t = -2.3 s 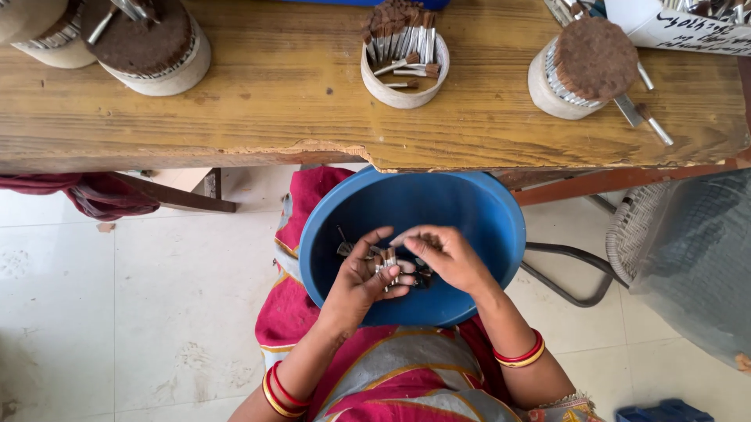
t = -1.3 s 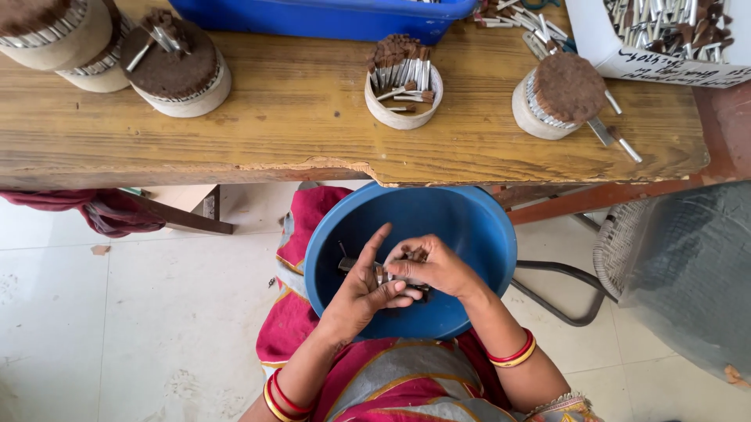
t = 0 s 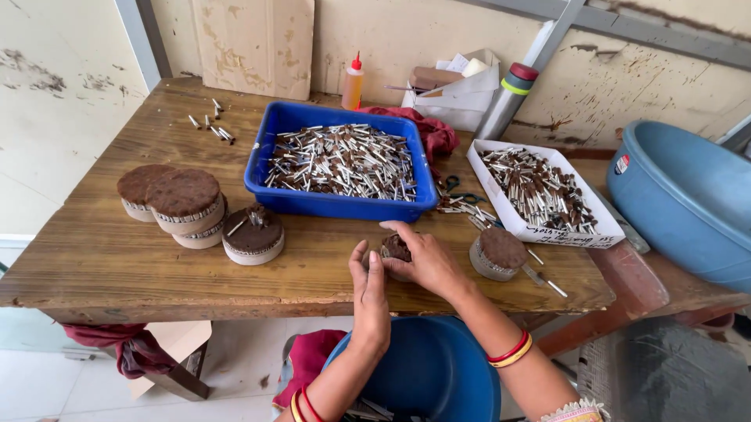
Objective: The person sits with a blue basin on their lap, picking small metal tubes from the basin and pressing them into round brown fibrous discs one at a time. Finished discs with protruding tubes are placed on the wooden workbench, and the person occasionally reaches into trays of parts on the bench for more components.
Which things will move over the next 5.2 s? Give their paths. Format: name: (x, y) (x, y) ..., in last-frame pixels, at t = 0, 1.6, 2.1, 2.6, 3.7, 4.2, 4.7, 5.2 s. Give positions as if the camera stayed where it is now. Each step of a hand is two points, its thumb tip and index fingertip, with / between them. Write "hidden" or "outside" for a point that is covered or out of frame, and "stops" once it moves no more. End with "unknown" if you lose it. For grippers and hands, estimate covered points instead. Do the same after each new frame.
white ring holder: (398, 263) outside outside hidden hidden hidden hidden hidden
bunch of brush heads with metal tubes: (395, 247) hidden hidden hidden (413, 414) (373, 420) outside outside
right hand: (383, 260)/(386, 222) outside outside (558, 382)/(580, 354) (453, 399)/(424, 413) (421, 401)/(412, 398) (411, 400)/(405, 392) outside/(407, 381)

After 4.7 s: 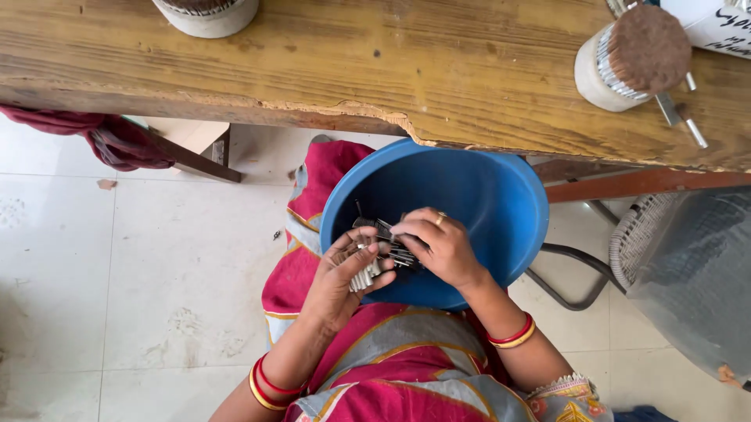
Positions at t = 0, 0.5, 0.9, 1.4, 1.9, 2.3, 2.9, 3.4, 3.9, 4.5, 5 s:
bunch of brush heads with metal tubes: (364, 267) (400, 264) (393, 244) (392, 245) (391, 243) (391, 247) (392, 245) (389, 240) (388, 236) (388, 241) (382, 242)
left hand: (369, 243)/(373, 228) (418, 262)/(419, 212) (421, 257)/(409, 203) (418, 254)/(412, 209) (410, 250)/(409, 211) (417, 257)/(414, 208) (415, 252)/(412, 209) (414, 251)/(410, 203) (411, 248)/(405, 203) stops
right hand: (397, 243)/(391, 234) (392, 287)/(391, 231) (423, 239)/(421, 240) (423, 238)/(420, 238) (435, 223)/(432, 230) (430, 229)/(423, 227) (429, 222)/(425, 224) (417, 237)/(413, 235) (430, 225)/(432, 237) (430, 226)/(428, 226) (428, 212)/(427, 211)

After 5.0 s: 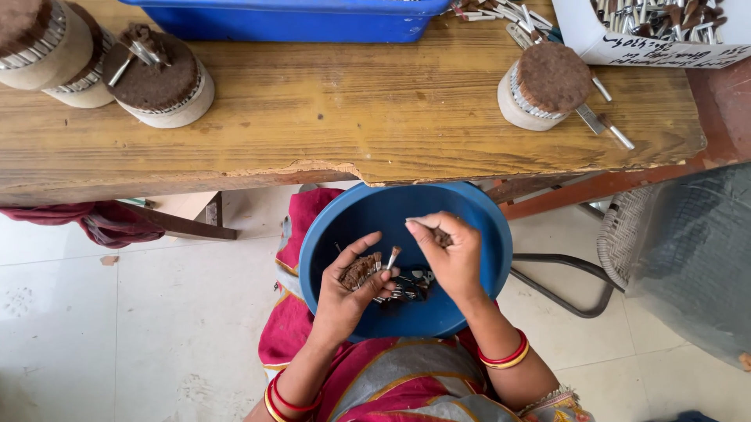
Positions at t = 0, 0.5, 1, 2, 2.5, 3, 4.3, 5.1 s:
left hand: (386, 274)/(378, 236) (393, 277)/(384, 227) (395, 278)/(385, 228) (386, 273)/(379, 235) (384, 275)/(382, 238) (389, 274)/(386, 237) (390, 280)/(381, 228) (362, 252)/(371, 244)
right hand: (401, 237)/(400, 236) (412, 240)/(409, 244) (409, 243)/(404, 251) (395, 246)/(394, 247) (418, 236)/(416, 241) (404, 263)/(401, 254) (409, 238)/(406, 247) outside

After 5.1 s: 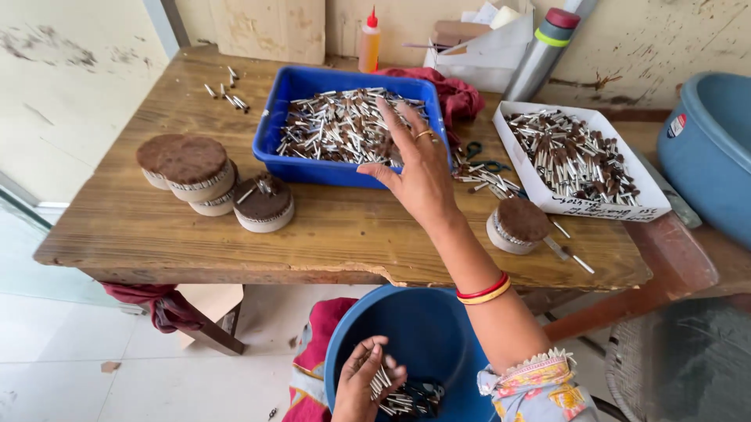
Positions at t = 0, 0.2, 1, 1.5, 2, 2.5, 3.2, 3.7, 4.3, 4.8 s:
bunch of brush heads with metal tubes: (378, 380) (365, 365) (382, 368) (398, 359) (384, 358) (377, 353) (383, 360) (383, 360) (401, 361) (399, 363)
dark green-handled scissors: (424, 393) (424, 393) (424, 393) (424, 393) (424, 393) (424, 393) (433, 381) (439, 370) hidden hidden
left hand: (375, 349)/(383, 343) (373, 348)/(370, 336) (412, 373)/(392, 323) (413, 365)/(399, 323) (404, 359)/(399, 329) (393, 351)/(390, 323) (390, 350)/(393, 330) (402, 367)/(404, 323) (414, 368)/(405, 324) (416, 368)/(406, 322)
right hand: (362, 172)/(377, 135) (359, 326)/(339, 303) (435, 361)/(401, 363) (429, 334)/(420, 346) (439, 330)/(430, 341) (422, 324)/(410, 338) (440, 389)/(431, 362) (463, 386)/(440, 351) (428, 354)/(421, 349) (420, 349)/(416, 351)

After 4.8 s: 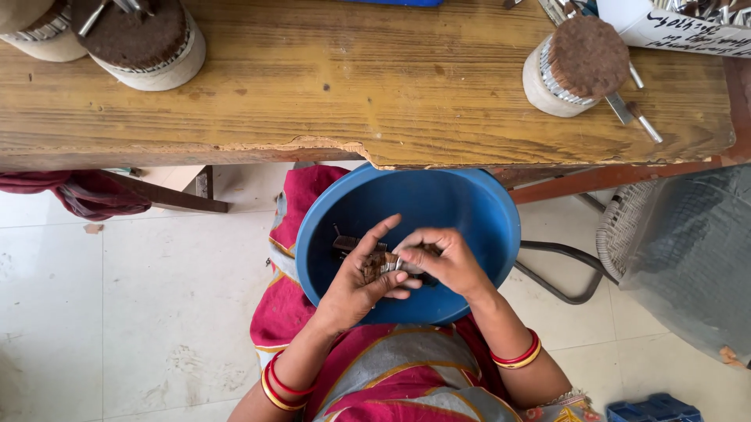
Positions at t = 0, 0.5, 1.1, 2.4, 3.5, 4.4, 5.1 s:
bunch of brush heads with metal tubes: (383, 264) (380, 266) (377, 262) (373, 263) (369, 271) (385, 265) (382, 261)
left hand: (402, 274)/(395, 218) (400, 269)/(391, 218) (398, 269)/(390, 220) (383, 257)/(380, 232) (388, 280)/(395, 221) (404, 274)/(396, 218) (390, 262)/(384, 230)
right hand: (410, 249)/(404, 249) (406, 247)/(401, 252) (413, 241)/(409, 247) (402, 244)/(401, 233) (455, 296)/(434, 260) (420, 238)/(414, 246) (425, 233)/(415, 241)

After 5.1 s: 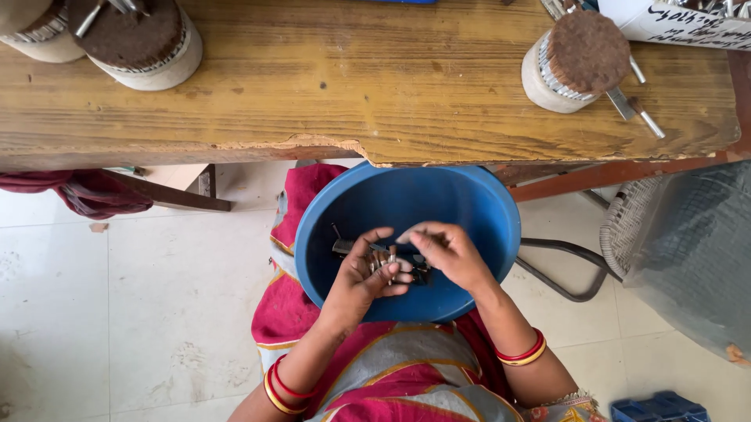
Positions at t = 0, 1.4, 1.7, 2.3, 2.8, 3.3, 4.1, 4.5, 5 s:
bunch of brush heads with metal tubes: (383, 261) (369, 254) (364, 267) (365, 273) (383, 259) (367, 266) hidden hidden hidden
dark green-handled scissors: hidden (414, 267) (429, 266) (424, 267) (411, 275) stops
ring packed with brown brush heads: (21, 13) (21, 13) (21, 13) (21, 13) (21, 13) (21, 13) outside (342, 83) (393, 111)
left hand: (390, 262)/(384, 231) (374, 254)/(380, 230) (377, 270)/(378, 223) (384, 279)/(387, 225) (393, 271)/(386, 217) (386, 276)/(378, 218) outside (361, 108)/outside (406, 53)/(428, 36)
right hand: (424, 233)/(415, 240) (424, 281)/(419, 256) (456, 297)/(438, 258) (449, 296)/(429, 265) (417, 236)/(411, 241) (393, 240)/(389, 247) (332, 225)/(321, 199) (382, 209)/(373, 187) (379, 142)/(397, 15)

